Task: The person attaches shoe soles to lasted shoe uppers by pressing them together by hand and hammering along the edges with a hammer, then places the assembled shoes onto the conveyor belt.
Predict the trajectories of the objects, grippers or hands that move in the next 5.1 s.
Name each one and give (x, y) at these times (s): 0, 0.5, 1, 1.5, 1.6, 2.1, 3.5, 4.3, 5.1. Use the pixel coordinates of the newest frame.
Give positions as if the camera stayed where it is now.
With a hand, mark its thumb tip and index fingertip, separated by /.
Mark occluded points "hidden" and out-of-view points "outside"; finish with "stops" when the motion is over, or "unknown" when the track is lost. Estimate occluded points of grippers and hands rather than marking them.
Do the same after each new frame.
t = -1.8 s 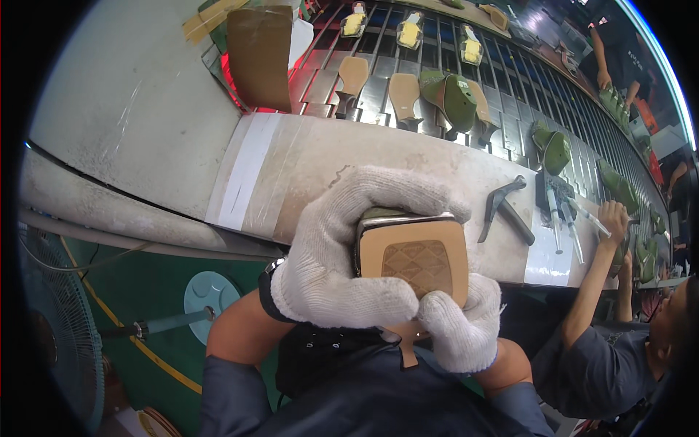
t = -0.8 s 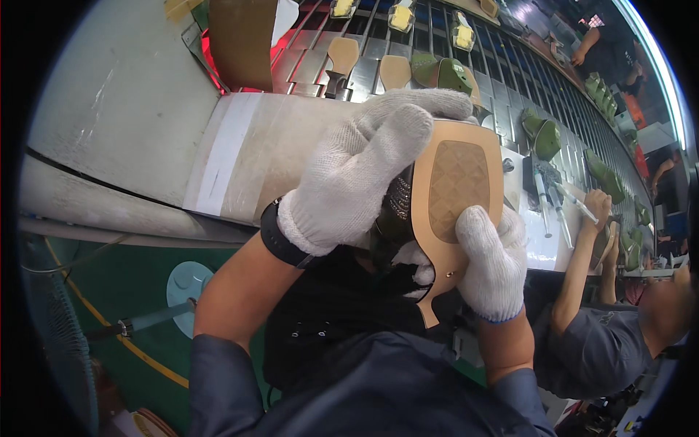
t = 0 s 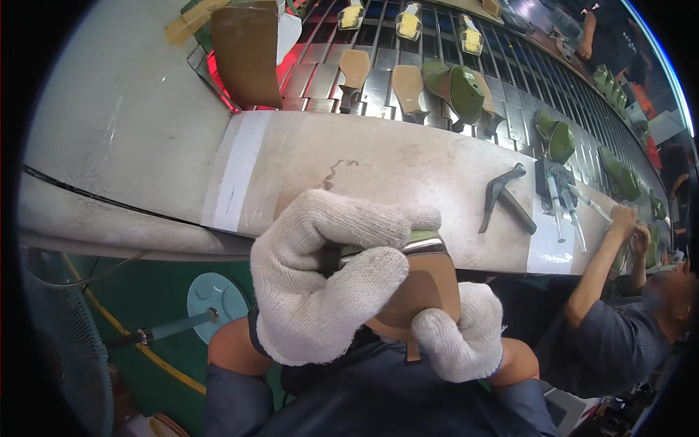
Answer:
green heeled shoe with tan sole: (406, 286) (344, 275) (338, 272) (440, 258) (439, 231) (395, 259) (383, 241) (400, 220) (404, 224)
left hand: (390, 254)/(381, 224) (315, 223)/(296, 204) (328, 243)/(292, 215) (344, 158)/(386, 159) (325, 174)/(366, 176) (376, 185)/(396, 191) (370, 137)/(398, 154) (414, 182)/(413, 131) (407, 159)/(412, 129)
right hand: (402, 315)/(400, 315) (362, 317)/(374, 307) (350, 310)/(366, 303) (478, 248)/(484, 159) (522, 209)/(513, 168) (403, 260)/(404, 222) (382, 198)/(378, 178) (397, 199)/(400, 188) (387, 191)/(395, 162)

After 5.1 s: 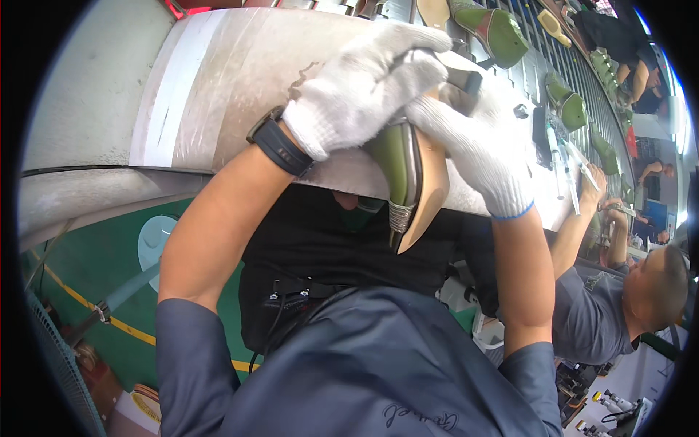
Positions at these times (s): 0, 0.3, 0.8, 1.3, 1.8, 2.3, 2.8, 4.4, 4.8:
green heeled shoe with tan sole: (418, 151) (377, 152) (373, 137) (374, 126) (378, 120) (387, 120) (402, 119) (412, 119) (408, 122)
black lasting-pincer hammer: (522, 114) (522, 114) (522, 114) (522, 114) (522, 114) (519, 126) (517, 136) (522, 94) (528, 61)
left hand: (440, 72)/(443, 42) (334, 141)/(338, 66) (345, 166)/(329, 121) (350, 146)/(340, 84) (359, 141)/(347, 73) (383, 136)/(367, 71) (402, 139)/(404, 67) (396, 143)/(437, 62) (394, 141)/(431, 59)
right hand: (406, 106)/(413, 75) (400, 187)/(405, 131) (394, 155)/(405, 133) (393, 144)/(403, 131) (401, 138)/(404, 114) (413, 135)/(416, 71) (503, 138)/(508, 110) (476, 120)/(461, 96) (486, 79)/(471, 64)

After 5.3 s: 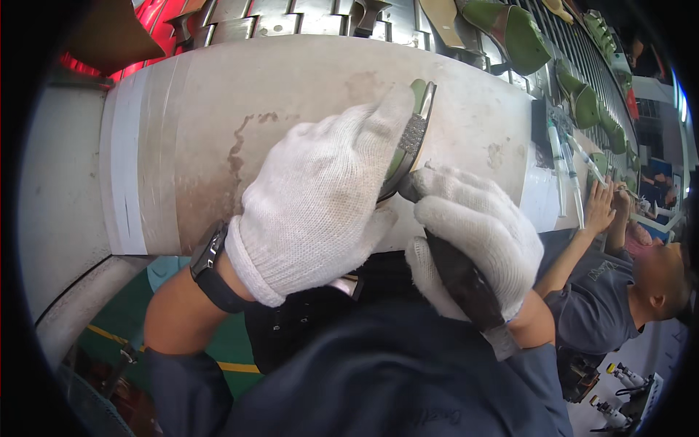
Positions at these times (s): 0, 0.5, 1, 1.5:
green heeled shoe with tan sole: (384, 175) (362, 183) (351, 184) (362, 178)
black lasting-pincer hammer: (457, 265) (415, 285) (420, 275) (458, 268)
left hand: (378, 198)/(398, 95) (326, 192)/(356, 117) (329, 184)/(347, 118) (350, 184)/(357, 106)
right hand: (416, 227)/(421, 207) (375, 260)/(382, 227) (382, 277)/(384, 237) (392, 258)/(393, 226)

